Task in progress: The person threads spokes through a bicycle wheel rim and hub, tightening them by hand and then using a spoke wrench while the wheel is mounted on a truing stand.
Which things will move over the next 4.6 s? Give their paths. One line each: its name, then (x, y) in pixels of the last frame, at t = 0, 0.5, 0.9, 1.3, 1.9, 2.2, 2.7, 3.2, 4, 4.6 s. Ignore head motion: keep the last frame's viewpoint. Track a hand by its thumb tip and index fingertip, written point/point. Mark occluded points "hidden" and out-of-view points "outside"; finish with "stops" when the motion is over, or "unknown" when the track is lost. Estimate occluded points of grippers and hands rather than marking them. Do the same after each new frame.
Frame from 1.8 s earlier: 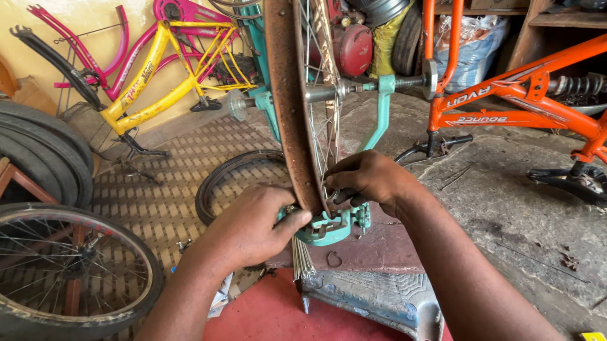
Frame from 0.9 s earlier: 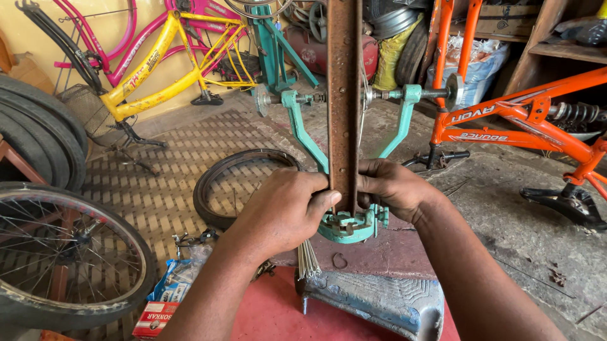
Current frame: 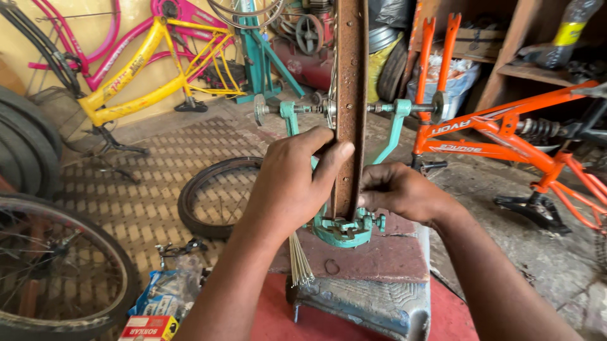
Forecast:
rusty spoked bicycle wheel: (349, 106) (346, 109) (344, 110) (348, 109) (334, 109) stops
round metal spoke wrench: hidden (398, 165) (394, 164) (396, 163) (386, 130) (394, 168) (412, 134) (409, 136) (405, 140) (397, 153)
left hand: (353, 145)/(336, 149) (319, 211)/(313, 200) (312, 207)/(312, 200) (315, 207)/(315, 202) (305, 209)/(310, 208) (309, 209)/(313, 206) (312, 214)/(319, 210) (314, 213)/(319, 209) (334, 208)/(323, 215) (336, 192)/(326, 192)
right hand: (357, 204)/(354, 200) (397, 165)/(399, 161) (394, 165)/(396, 164) (395, 163)/(396, 169) (378, 119)/(365, 128) (381, 160)/(378, 172) (409, 125)/(392, 139) (404, 125)/(387, 143) (397, 130)/(388, 144) (392, 157)/(387, 146)

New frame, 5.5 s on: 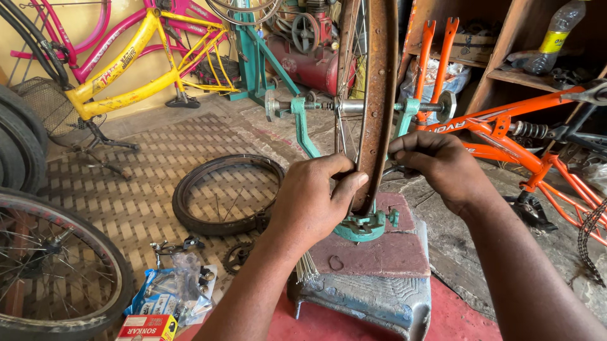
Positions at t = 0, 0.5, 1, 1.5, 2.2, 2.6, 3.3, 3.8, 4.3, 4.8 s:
rusty spoked bicycle wheel: (368, 106) (369, 107) (358, 106) (356, 101) (360, 104) (358, 104) (359, 105) (360, 104) (369, 103) (368, 100)
round metal spoke wrench: (390, 157) (380, 180) (376, 189) (367, 194) (367, 200) (360, 193) (362, 191) (364, 191) (369, 188) (374, 184)
left hand: (367, 174)/(352, 177) (363, 211)/(347, 214) (366, 208)/(347, 216) (370, 208)/(356, 210) (367, 208)/(352, 216) (365, 209)/(349, 218) (364, 209)/(347, 219) (364, 209)/(349, 218) (369, 206)/(354, 213) (375, 204)/(355, 212)
right hand: (400, 160)/(392, 152) (391, 178)/(384, 169) (390, 184)/(378, 182) (379, 189)/(367, 185) (367, 190)/(368, 196) (365, 193)/(372, 197) (361, 198)/(370, 192) (368, 197)/(357, 190) (392, 181)/(389, 175) (387, 173)/(371, 169)

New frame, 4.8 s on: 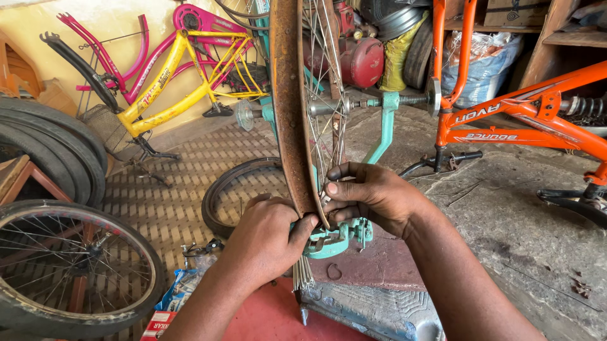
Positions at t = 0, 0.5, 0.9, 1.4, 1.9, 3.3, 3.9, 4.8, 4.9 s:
rusty spoked bicycle wheel: (305, 106) (303, 107) (307, 109) (305, 106) (308, 106) (300, 107) (296, 103) (294, 101) (287, 95)
left hand: (316, 221)/(300, 229) (313, 221)/(302, 230) (314, 219)/(310, 213) (312, 219)/(317, 214) (316, 220)/(308, 223) (307, 204)/(305, 207) (296, 165)/(295, 172) (288, 148)/(292, 151) (285, 146)/(290, 147)
right hand: (331, 185)/(329, 178) (330, 193)/(322, 189) (331, 200)/(324, 194) (338, 205)/(314, 192) (331, 201)/(324, 194) (324, 207)/(308, 187) (319, 180)/(309, 149) (313, 150)/(315, 122) (333, 176)/(323, 137)

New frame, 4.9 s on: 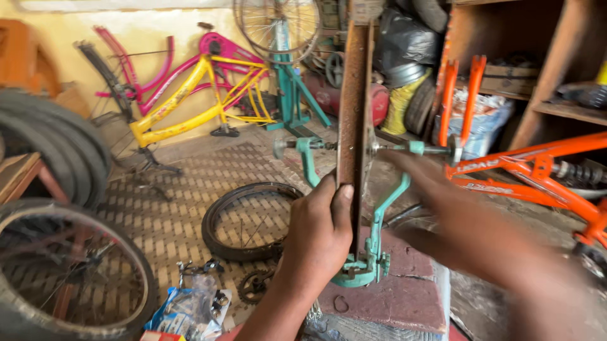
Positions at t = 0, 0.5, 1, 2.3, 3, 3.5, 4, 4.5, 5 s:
left hand: (349, 185)/(349, 185) (351, 192)/(350, 176) (345, 190)/(345, 167) (353, 162)/(372, 164) (344, 143)/(360, 126) (352, 160)/(376, 144) (358, 151)/(355, 123) (346, 208)/(352, 184) (323, 182)/(307, 132)
right hand: (379, 214)/(373, 179) (461, 198)/(465, 166) (367, 202)/(373, 182) (372, 193)/(376, 158) (365, 179)/(366, 189) (385, 168)/(390, 159) (370, 179)/(365, 177) (369, 222)/(367, 233) (420, 159)/(401, 170)

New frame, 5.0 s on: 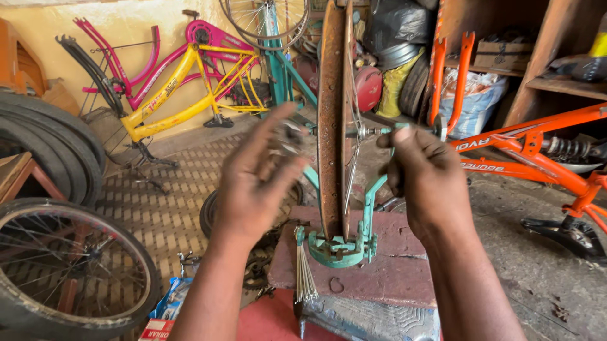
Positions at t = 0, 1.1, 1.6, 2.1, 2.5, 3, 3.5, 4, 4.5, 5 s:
rusty spoked bicycle wheel: (338, 129) (338, 129) (338, 129) (338, 129) (341, 137) (336, 134) (335, 135) (334, 136) stops
round metal spoke wrench: (289, 137) (223, 204) (224, 197) (344, 155) (380, 176) (351, 221) (348, 218) stops
left hand: (298, 161)/(281, 113) (204, 181)/(246, 191) (200, 174)/(234, 186) (337, 159)/(337, 131) (332, 173)/(313, 165) (338, 234)/(335, 220) (338, 235)/(337, 224) (335, 233)/(334, 215) (337, 236)/(338, 221) (322, 223)/(324, 197)
right hand: (395, 136)/(378, 149) (229, 245)/(215, 304) (210, 225)/(213, 271) (362, 155)/(353, 151) (392, 168)/(382, 159) (359, 207)/(349, 200) (356, 206)/(346, 206) (352, 208)/(341, 210) (352, 212)/(341, 200) (355, 208)/(344, 203)

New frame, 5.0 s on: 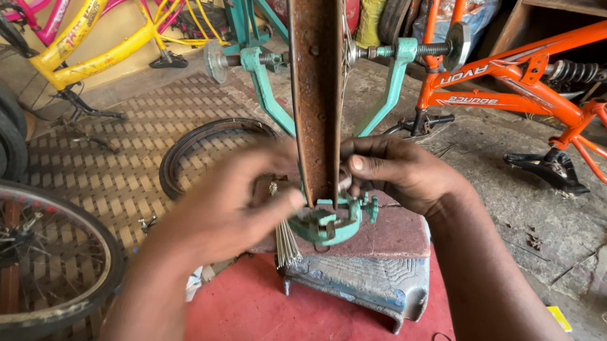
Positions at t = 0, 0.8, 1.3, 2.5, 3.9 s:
rusty spoked bicycle wheel: (318, 66) (367, 20) stops
round metal spoke wrench: (343, 180) (398, 236) stops
left hand: (309, 199)/(308, 158) outside unknown
right hand: (352, 167)/(333, 160) (435, 234)/(426, 211) unknown

